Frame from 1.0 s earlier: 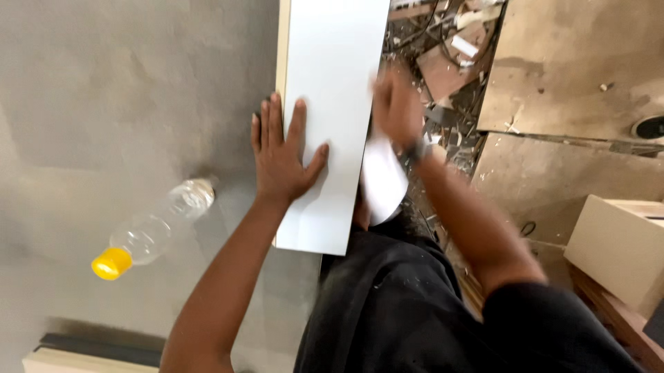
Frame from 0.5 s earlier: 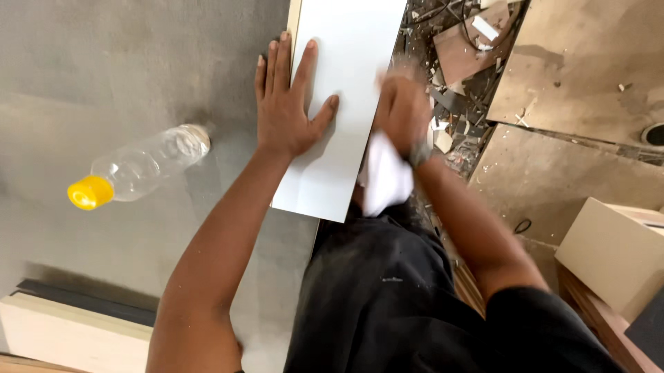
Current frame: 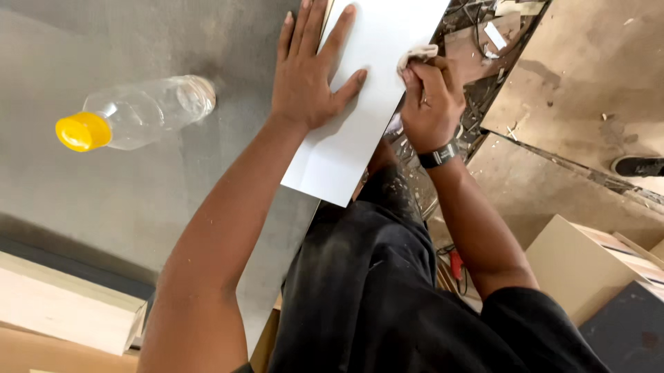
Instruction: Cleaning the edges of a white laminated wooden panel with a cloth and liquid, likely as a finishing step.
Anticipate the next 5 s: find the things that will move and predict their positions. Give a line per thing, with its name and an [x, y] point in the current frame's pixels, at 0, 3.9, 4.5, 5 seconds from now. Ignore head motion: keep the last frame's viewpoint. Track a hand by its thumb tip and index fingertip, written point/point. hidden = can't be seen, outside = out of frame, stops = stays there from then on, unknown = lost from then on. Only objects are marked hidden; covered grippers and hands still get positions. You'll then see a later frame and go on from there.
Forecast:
white laminated wooden panel: [371, 57] hidden hidden [363, 71]
white stained cloth: [413, 62] [381, 155] [367, 195] [363, 174]
right hand: [407, 78]/[403, 75] [364, 171]/[368, 181] [391, 197]/[388, 193] [348, 190]/[356, 203]

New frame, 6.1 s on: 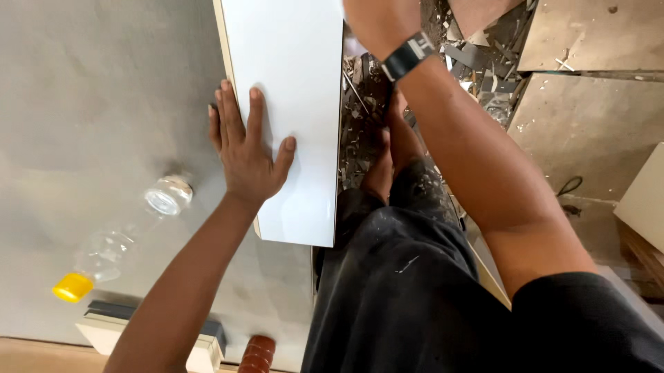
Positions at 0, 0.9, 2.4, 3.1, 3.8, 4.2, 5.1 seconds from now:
white laminated wooden panel: [285, 88] [301, 158] [297, 134] [291, 131] [255, 111] [245, 121] [221, 115]
white stained cloth: [353, 44] [352, 238] [349, 238] [463, 195] [438, 192] [427, 151] [414, 139]
left hand: [291, 136]/[254, 93] [295, 148]/[261, 111] [291, 135]/[252, 95] [311, 152]/[318, 112] [213, 161]/[268, 126] [279, 134]/[266, 89] [278, 120]/[253, 82]
right hand: outside/[361, 9] [359, 239]/[354, 243] [341, 260]/[339, 259] [480, 199]/[471, 202] [488, 177]/[477, 176] [442, 142]/[438, 140] [414, 136]/[409, 146]

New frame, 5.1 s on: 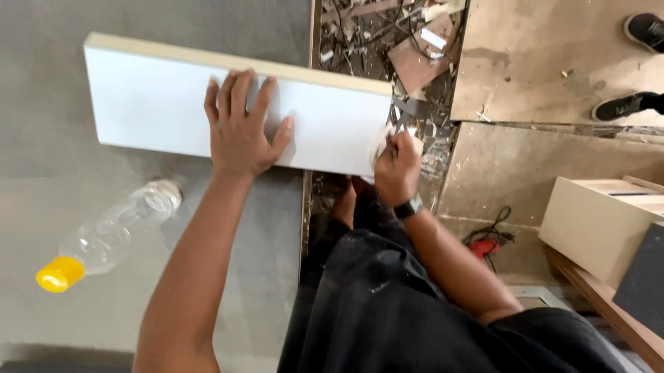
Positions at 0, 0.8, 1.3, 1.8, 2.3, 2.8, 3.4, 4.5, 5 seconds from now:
white laminated wooden panel: [241, 108] [249, 116] [258, 110] [255, 106] [259, 105] [273, 100] [284, 100] [288, 100] [282, 101]
white stained cloth: [392, 145] [370, 195] [393, 146] [377, 150] [398, 117] [408, 115] [426, 101] [415, 72] [403, 71]
left hand: [289, 115]/[271, 82] [290, 118]/[276, 86] [289, 113]/[278, 81] [286, 117]/[274, 78] [291, 117]/[277, 77] [297, 120]/[282, 76] [300, 121]/[286, 76] [302, 122]/[284, 76] [299, 123]/[277, 80]
right hand: [392, 144]/[389, 150] [397, 196]/[393, 196] [425, 139]/[396, 135] [380, 144]/[387, 145] [383, 127]/[387, 146] [383, 131]/[386, 143] [397, 124]/[394, 133] [406, 72]/[398, 81] [402, 56]/[399, 68]

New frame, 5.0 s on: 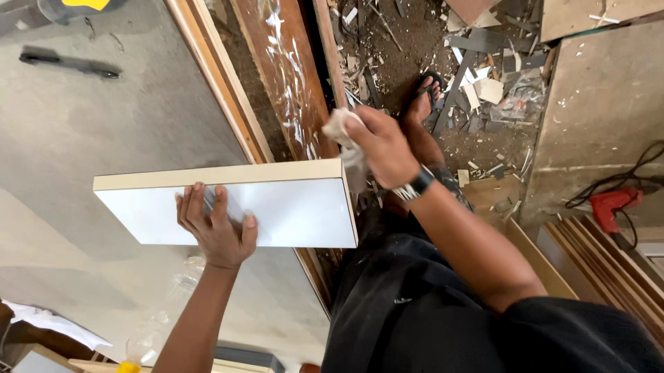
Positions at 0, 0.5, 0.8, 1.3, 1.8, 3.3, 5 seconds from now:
white laminated wooden panel: [230, 207] [229, 204] [231, 205] [232, 205] [229, 208] [254, 201] [273, 169]
white stained cloth: [345, 140] [377, 155] [352, 172] [385, 168] [409, 177] [365, 161] [349, 144]
left hand: [255, 219]/[220, 187] [255, 217]/[221, 185] [255, 217]/[222, 186] [253, 217]/[222, 186] [254, 219]/[223, 188] [278, 215]/[252, 185] [274, 158]/[255, 136]
right hand: [338, 124]/[341, 136] [353, 175]/[351, 179] [365, 207]/[358, 211] [342, 232]/[340, 230] [399, 194]/[407, 186] [367, 197]/[370, 195] [328, 171]/[325, 175]

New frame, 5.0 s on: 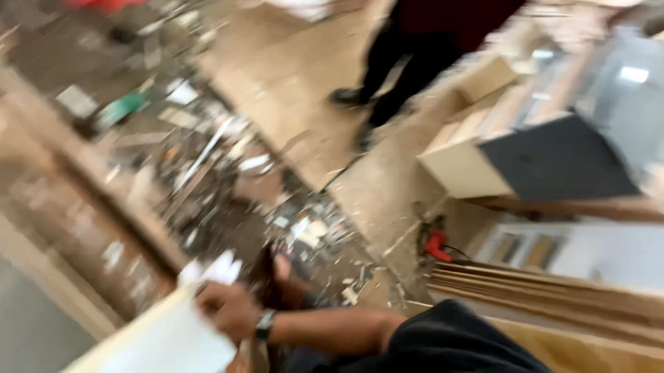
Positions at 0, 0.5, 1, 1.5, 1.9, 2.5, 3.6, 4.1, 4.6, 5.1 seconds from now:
white laminated wooden panel: [145, 352] outside [150, 358] outside outside outside outside outside outside outside
white stained cloth: [210, 273] [193, 292] [217, 283] [202, 274] [193, 262] [199, 277] [237, 316] [230, 320] [229, 301] [223, 312]
left hand: [144, 339]/[115, 327] outside [160, 313]/[132, 299] [111, 371]/[62, 361] outside/[75, 358] outside/[71, 365] outside/[68, 359] outside/[70, 360] outside/[69, 359] outside/[67, 359]
right hand: [204, 309]/[200, 310] [196, 306]/[195, 298] [202, 320]/[191, 316] [204, 292]/[202, 286] [199, 289]/[201, 286] [193, 295]/[202, 297] [234, 327]/[234, 323] [239, 331]/[243, 329] [240, 326]/[238, 325] [231, 330]/[238, 340]

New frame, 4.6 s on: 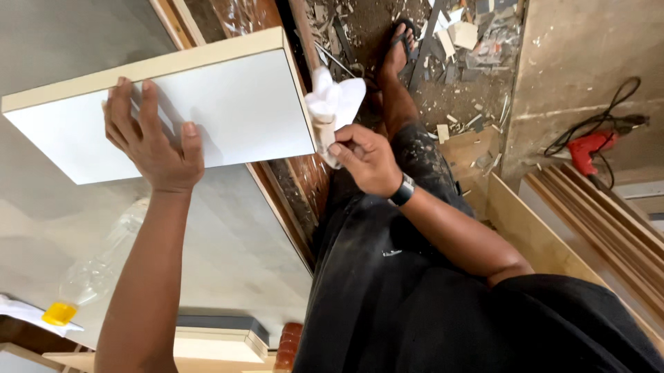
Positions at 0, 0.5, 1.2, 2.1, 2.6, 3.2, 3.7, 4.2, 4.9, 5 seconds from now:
white laminated wooden panel: [166, 111] [163, 109] [167, 108] [159, 123] [153, 117] [145, 121] [162, 121] [175, 122] [179, 126] [201, 118]
white stained cloth: [332, 109] [321, 118] [338, 109] [329, 116] [334, 71] [289, 9] [392, 126] [483, 86] [451, 125] [454, 121]
left hand: [185, 123]/[150, 84] [184, 123]/[148, 83] [185, 122]/[150, 83] [186, 128]/[151, 88] [187, 122]/[152, 84] [193, 123]/[150, 78] [257, 97]/[197, 50] [288, 35]/[289, 30] [357, 167]/[347, 129] [348, 202]/[360, 149]
right hand: [332, 148]/[331, 144] [321, 146]/[324, 159] [325, 147]/[331, 159] [325, 146]/[337, 161] [311, 115]/[325, 130] [290, 60]/[302, 82] [419, 129]/[417, 122] [472, 120]/[477, 127] [486, 118]/[489, 124] [480, 117]/[480, 117]

